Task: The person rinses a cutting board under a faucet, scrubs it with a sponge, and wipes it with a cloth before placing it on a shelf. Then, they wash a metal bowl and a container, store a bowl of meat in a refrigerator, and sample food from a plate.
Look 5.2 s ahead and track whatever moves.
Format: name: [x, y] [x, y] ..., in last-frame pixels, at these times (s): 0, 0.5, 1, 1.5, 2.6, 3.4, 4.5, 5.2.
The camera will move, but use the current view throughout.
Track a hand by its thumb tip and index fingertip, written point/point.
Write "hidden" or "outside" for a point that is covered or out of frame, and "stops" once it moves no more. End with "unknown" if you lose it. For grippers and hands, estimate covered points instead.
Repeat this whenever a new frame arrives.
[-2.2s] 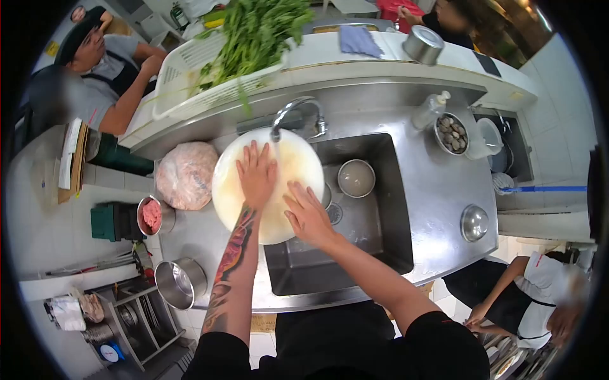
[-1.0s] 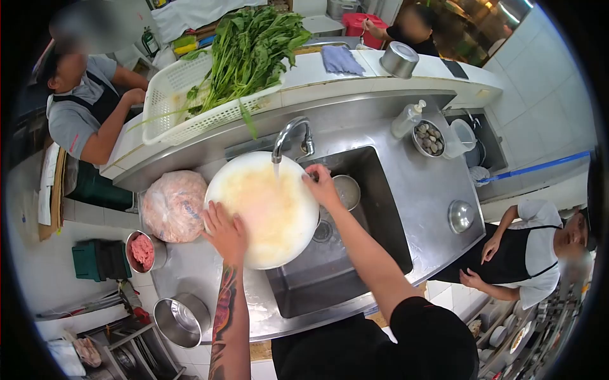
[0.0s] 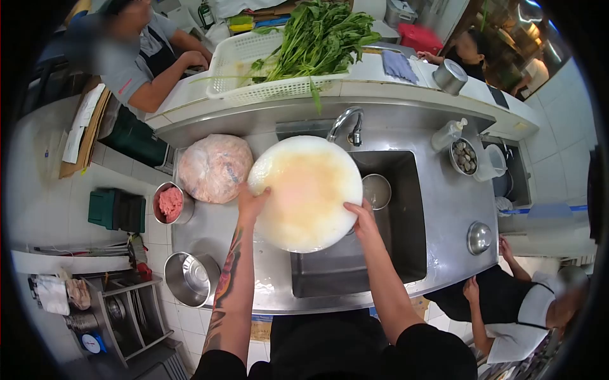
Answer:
round white cutting board: [305, 194] [370, 232] [380, 278] [388, 300] [146, 373] [139, 337] hidden [127, 325]
left hand: [268, 185]/[249, 177] [323, 205]/[326, 206] [338, 250]/[351, 243] [338, 269]/[344, 257] outside [142, 353]/[145, 347] [138, 338]/[138, 333] [149, 363]/[155, 360]
right hand: [345, 202]/[349, 191] [397, 253]/[415, 238] [388, 329]/[417, 302] [394, 354]/[423, 333] [145, 372]/[138, 361] [133, 325]/[135, 321] unknown

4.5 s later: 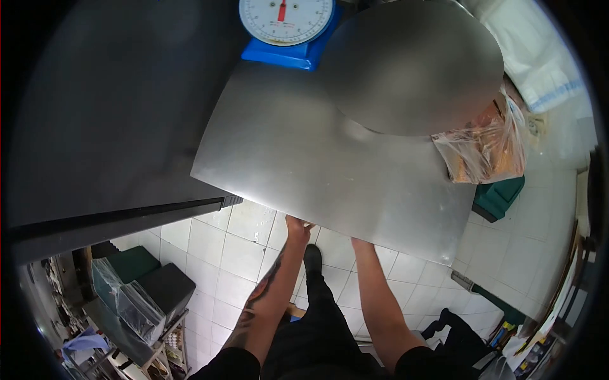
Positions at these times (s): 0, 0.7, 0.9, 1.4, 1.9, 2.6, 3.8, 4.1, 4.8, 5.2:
left hand: [291, 200]/[301, 200] [239, 280]/[243, 266] [230, 370]/[218, 360] outside outside outside outside outside outside outside

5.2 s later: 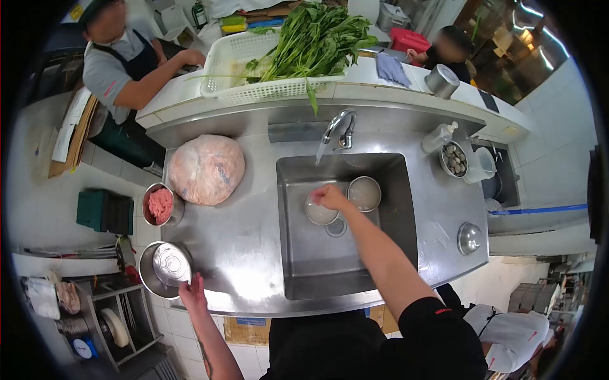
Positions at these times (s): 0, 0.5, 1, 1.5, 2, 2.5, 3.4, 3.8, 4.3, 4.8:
large empty steel pot: [167, 269] [285, 204] [349, 187] [334, 188] [334, 187] [334, 188] [343, 189] [340, 190] [345, 217] [344, 210]
chrome swivel faucet: [341, 123] [339, 123] [375, 140] stops
left hand: [183, 277]/[188, 275] [265, 223]/[265, 221] [329, 197]/[324, 201] [311, 197]/[325, 196] [311, 191]/[326, 190] [310, 197]/[326, 197] [309, 190]/[321, 187] [311, 194]/[319, 193] [326, 190]/[334, 201] [323, 151]/[331, 153]
right hand: [317, 189]/[313, 178] [320, 131]/[311, 138] [351, 190]/[342, 183] [325, 204]/[320, 212] [325, 201]/[319, 204] [321, 207]/[316, 209] [330, 201]/[321, 198] [340, 195]/[328, 200] [341, 202]/[342, 203] [362, 213]/[360, 208]

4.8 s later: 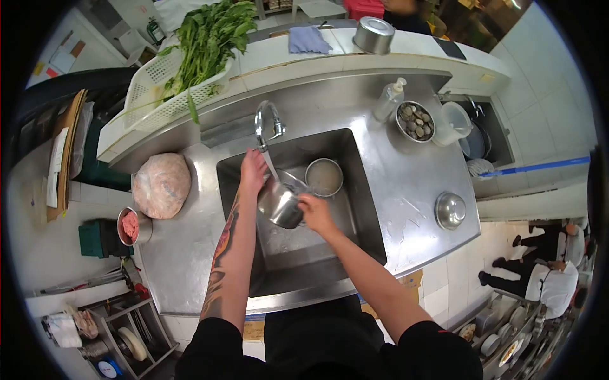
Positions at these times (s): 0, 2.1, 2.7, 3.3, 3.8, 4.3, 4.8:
large empty steel pot: [284, 202] [117, 300] [102, 347] [103, 348] [103, 348] hidden hidden
stack of steel bowls: [93, 350] [93, 350] [97, 356] [88, 362] [98, 351] [96, 346] [96, 346]
left hand: [254, 146]/[266, 145] [127, 365]/[127, 362] [100, 362]/[102, 358] [92, 371]/[92, 366] [104, 356]/[103, 355] [142, 333]/[141, 328] [131, 223]/[139, 220]
right hand: [302, 203]/[299, 197] [103, 291]/[109, 291] [100, 347]/[100, 350] [98, 348]/[94, 347] [136, 318]/[135, 312] [223, 345]/[227, 340] outside

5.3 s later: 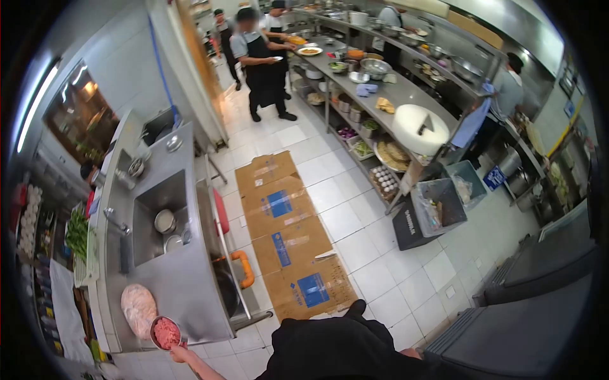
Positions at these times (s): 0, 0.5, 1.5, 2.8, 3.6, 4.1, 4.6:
steel pot of pink minced meat: [167, 333] [367, 236] [503, 313] hidden hidden hidden hidden
refrigerator door: [533, 252] [533, 252] [575, 239] [567, 181] [572, 180] [570, 173] [570, 173]
left hand: [173, 341]/[174, 341] [357, 246]/[355, 236] [586, 251]/[585, 237] [557, 155]/[559, 157] [569, 163]/[570, 162] unknown
right hand: [397, 351]/[395, 352] [444, 286]/[444, 284] [494, 324]/[494, 327] unknown

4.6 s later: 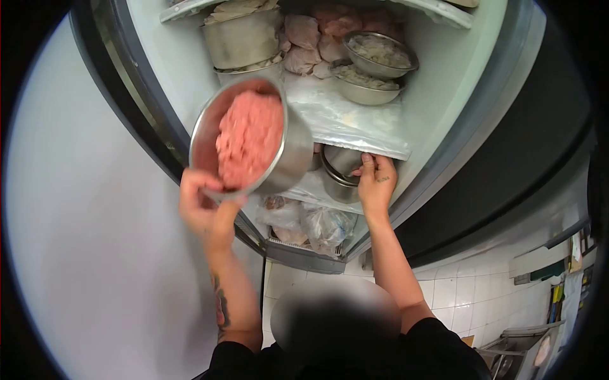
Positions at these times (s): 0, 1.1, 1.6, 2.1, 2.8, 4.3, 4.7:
steel pot of pink minced meat: [249, 138] [254, 165] [265, 170] [265, 170] hidden hidden hidden
refrigerator door: [90, 228] [90, 228] [90, 228] [90, 228] [265, 370] hidden hidden
small steel cup of dark red meat: [344, 161] [258, 147] [258, 147] [258, 147] hidden hidden hidden
left hand: [249, 190]/[216, 185] [267, 175]/[247, 178] [273, 193]/[243, 175] [242, 368]/[242, 364] outside [471, 368]/[469, 367] [478, 372]/[477, 369]
right hand: [365, 153]/[362, 153] [313, 210]/[303, 190] [330, 274]/[329, 270] [365, 300]/[364, 300] outside unknown

